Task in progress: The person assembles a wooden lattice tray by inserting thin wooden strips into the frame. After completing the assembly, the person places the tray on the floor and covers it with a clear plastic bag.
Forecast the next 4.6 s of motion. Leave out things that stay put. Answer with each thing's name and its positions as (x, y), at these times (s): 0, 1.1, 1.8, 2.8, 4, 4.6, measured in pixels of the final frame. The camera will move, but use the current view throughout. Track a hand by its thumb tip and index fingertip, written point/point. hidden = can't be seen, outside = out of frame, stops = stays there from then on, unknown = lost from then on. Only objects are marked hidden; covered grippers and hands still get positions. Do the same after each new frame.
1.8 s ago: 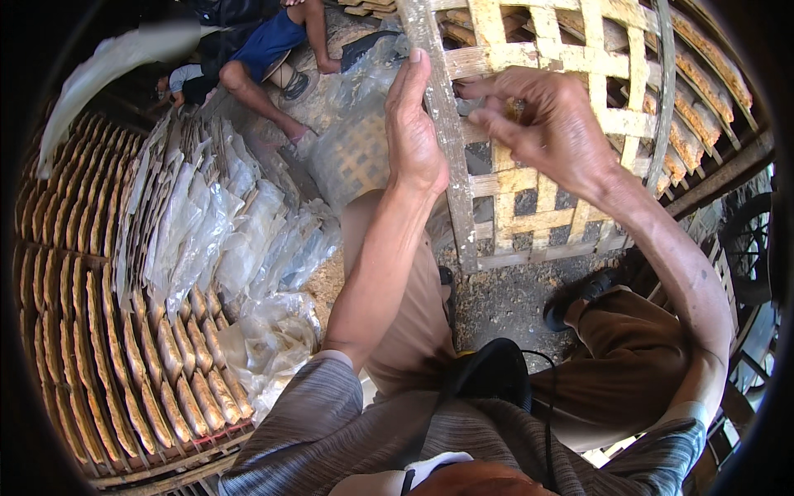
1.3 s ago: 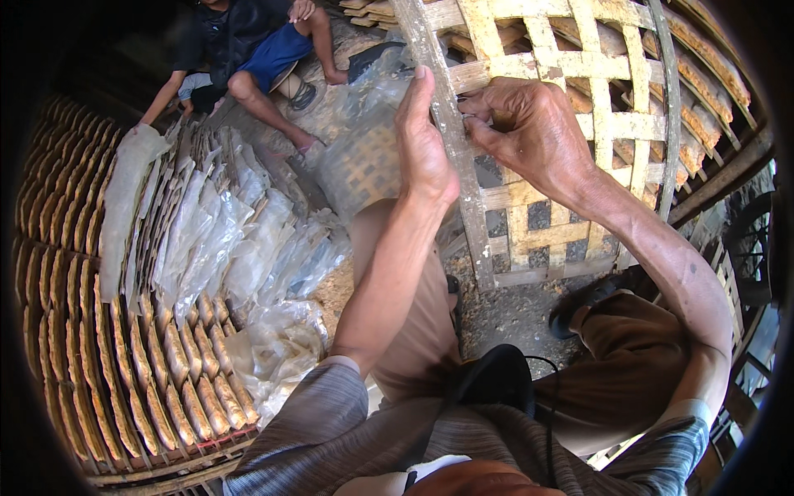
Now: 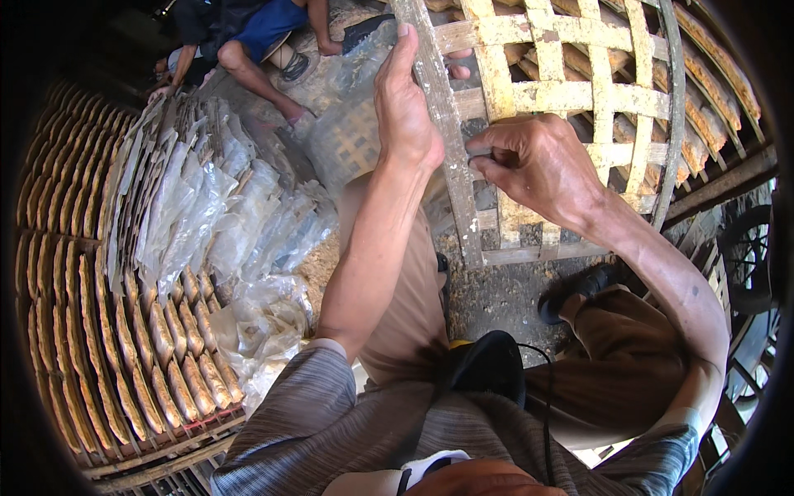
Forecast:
woven bamboo lattice tray: (558, 93) (548, 99) (530, 85) (565, 51) (506, 5) outside
left hand: (396, 30)/(442, 29) (397, 32)/(432, 24) (359, 30)/(388, 20) (372, 16)/(426, 20) (358, 34)/(407, 43) (362, 30)/(408, 55)
right hand: (497, 162)/(489, 158) (483, 163)/(475, 162) (496, 203)/(498, 205) (715, 48)/(695, 41) (495, 187)/(483, 177) (514, 213)/(515, 208)

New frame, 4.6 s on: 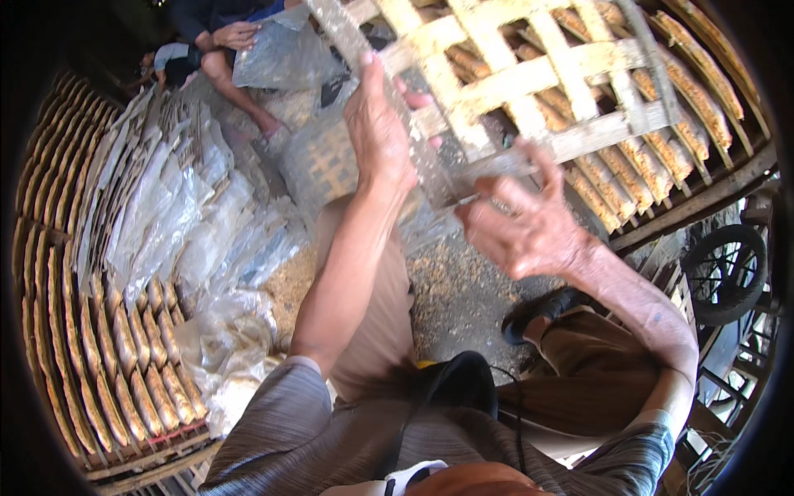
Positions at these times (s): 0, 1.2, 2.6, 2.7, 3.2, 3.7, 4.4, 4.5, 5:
woven bamboo lattice tray: (502, 37) (634, 156) (586, 146) (587, 147) (586, 148) (585, 147) (580, 147) stops
left hand: (365, 54)/(401, 83) (489, 106)/(470, 55) (508, 100)/(516, 118) (505, 99)/(515, 116) (496, 98)/(509, 122) (493, 98)/(506, 124) (496, 107)/(505, 127) (494, 106)/(504, 125) (482, 92)/(495, 123)
right hand: (486, 238)/(487, 233) (723, 118)/(726, 96) outside outside (552, 0)/outside outside outside outside (552, 3)/outside

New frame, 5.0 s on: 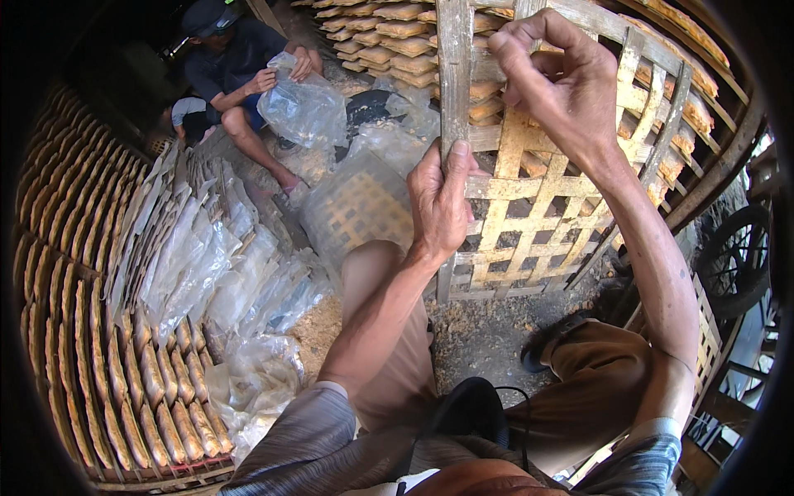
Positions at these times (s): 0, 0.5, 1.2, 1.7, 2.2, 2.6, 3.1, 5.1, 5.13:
woven bamboo lattice tray: (546, 174) (545, 181) (542, 179) (537, 170) (526, 171) (519, 164) (512, 162) (558, 129) (560, 128)
left hand: (456, 143)/(475, 168) (450, 141)/(471, 166) (444, 136)/(468, 161) (424, 126)/(454, 133) (412, 125)/(444, 134) (401, 123)/(432, 128) (388, 122)/(425, 132) (457, 154)/(459, 136) (460, 154)/(461, 137)
right hand: (496, 52)/(495, 46) (473, 86)/(466, 62) (480, 110)/(493, 114) (469, 124)/(469, 110) (460, 121)/(477, 127) (451, 178)/(441, 164) (451, 193)/(449, 188) (693, 96)/(687, 133) (699, 99)/(692, 137)

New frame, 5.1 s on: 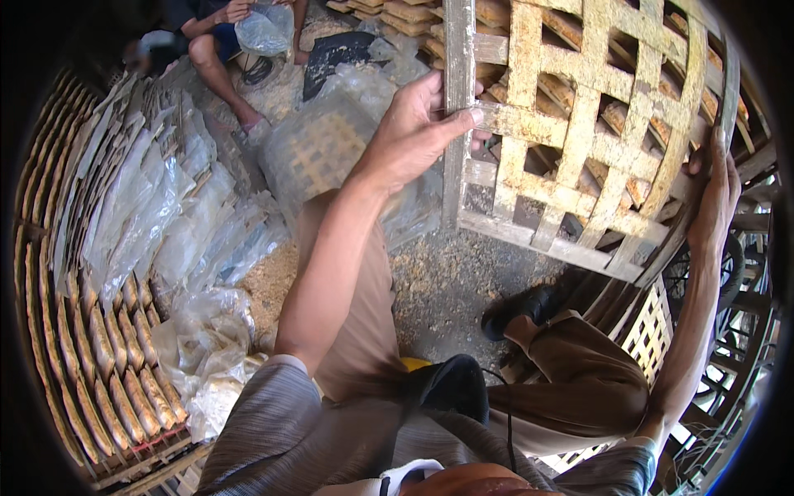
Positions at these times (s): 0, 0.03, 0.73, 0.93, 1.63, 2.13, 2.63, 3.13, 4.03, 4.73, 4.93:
woven bamboo lattice tray: (589, 112) (592, 112) (615, 120) (618, 123) (614, 121) (608, 126) (610, 128) (605, 122) (607, 119) (611, 114) (616, 113)
left hand: (482, 106)/(481, 89) (484, 107)/(483, 90) (483, 112)/(489, 88) (485, 96)/(497, 81) (469, 94)/(493, 79) (464, 105)/(489, 85) (465, 106)/(490, 89) (461, 118)/(486, 94) (481, 139)/(474, 107) (479, 143)/(482, 105) (485, 150)/(487, 126)
right hand: (716, 132)/(699, 158) (721, 137)/(703, 163) (728, 196)/(719, 178) (727, 197)/(720, 177) (732, 197)/(728, 179) (726, 196)/(725, 176) (725, 193)/(720, 176) (721, 189)/(715, 174) (724, 208)/(728, 179) (728, 225)/(736, 194) (733, 220)/(738, 192)

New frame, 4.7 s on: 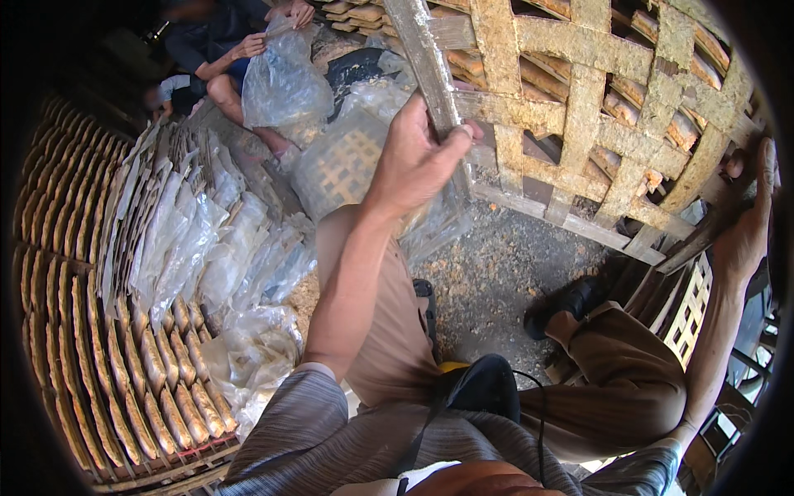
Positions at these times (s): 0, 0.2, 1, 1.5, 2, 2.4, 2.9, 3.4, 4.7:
woven bamboo lattice tray: (595, 74) (600, 71) (609, 59) (580, 29) (548, 35) (561, 40) (549, 33) (563, 51) (612, 102)
left hand: (468, 138)/(465, 99) (471, 144)/(471, 119) (461, 143)/(461, 104) (399, 69)/(442, 91) (355, 80)/(394, 100) (370, 91)/(400, 120) (372, 89)/(409, 113) (387, 88)/(417, 121) (454, 113)/(445, 145)

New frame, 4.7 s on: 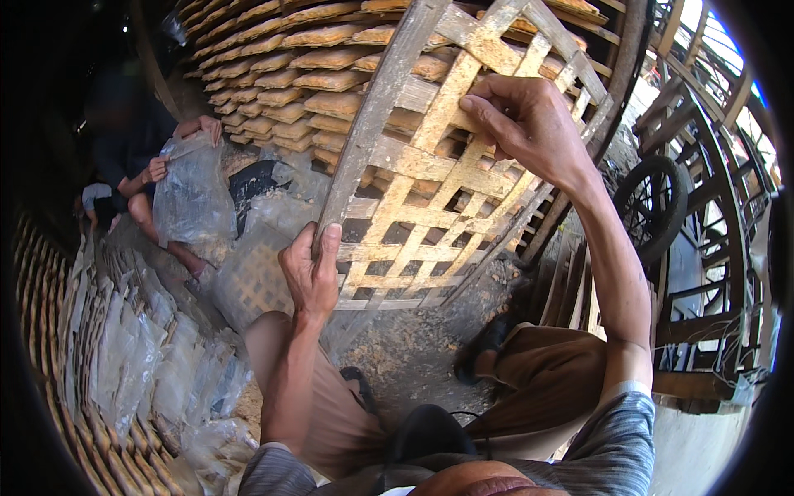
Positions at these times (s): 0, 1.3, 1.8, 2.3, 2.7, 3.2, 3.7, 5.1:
woven bamboo lattice tray: (453, 174) (396, 162) (379, 167) (344, 165) (334, 167) (318, 156) (409, 149) (386, 209)
left hand: (332, 224)/(332, 250) (291, 215)/(315, 223) (278, 211)/(304, 209) (240, 214)/(265, 207) (232, 214)/(254, 208) (223, 217)/(246, 213) (327, 198)/(327, 203) (275, 335)/(268, 327)
right hand: (470, 104)/(471, 111) (461, 110)/(459, 83) (377, 192)/(368, 175) (450, 143)/(456, 110) (445, 172)/(449, 163) (463, 154)/(451, 157) (523, 98)/(519, 110) (484, 212)/(501, 207)

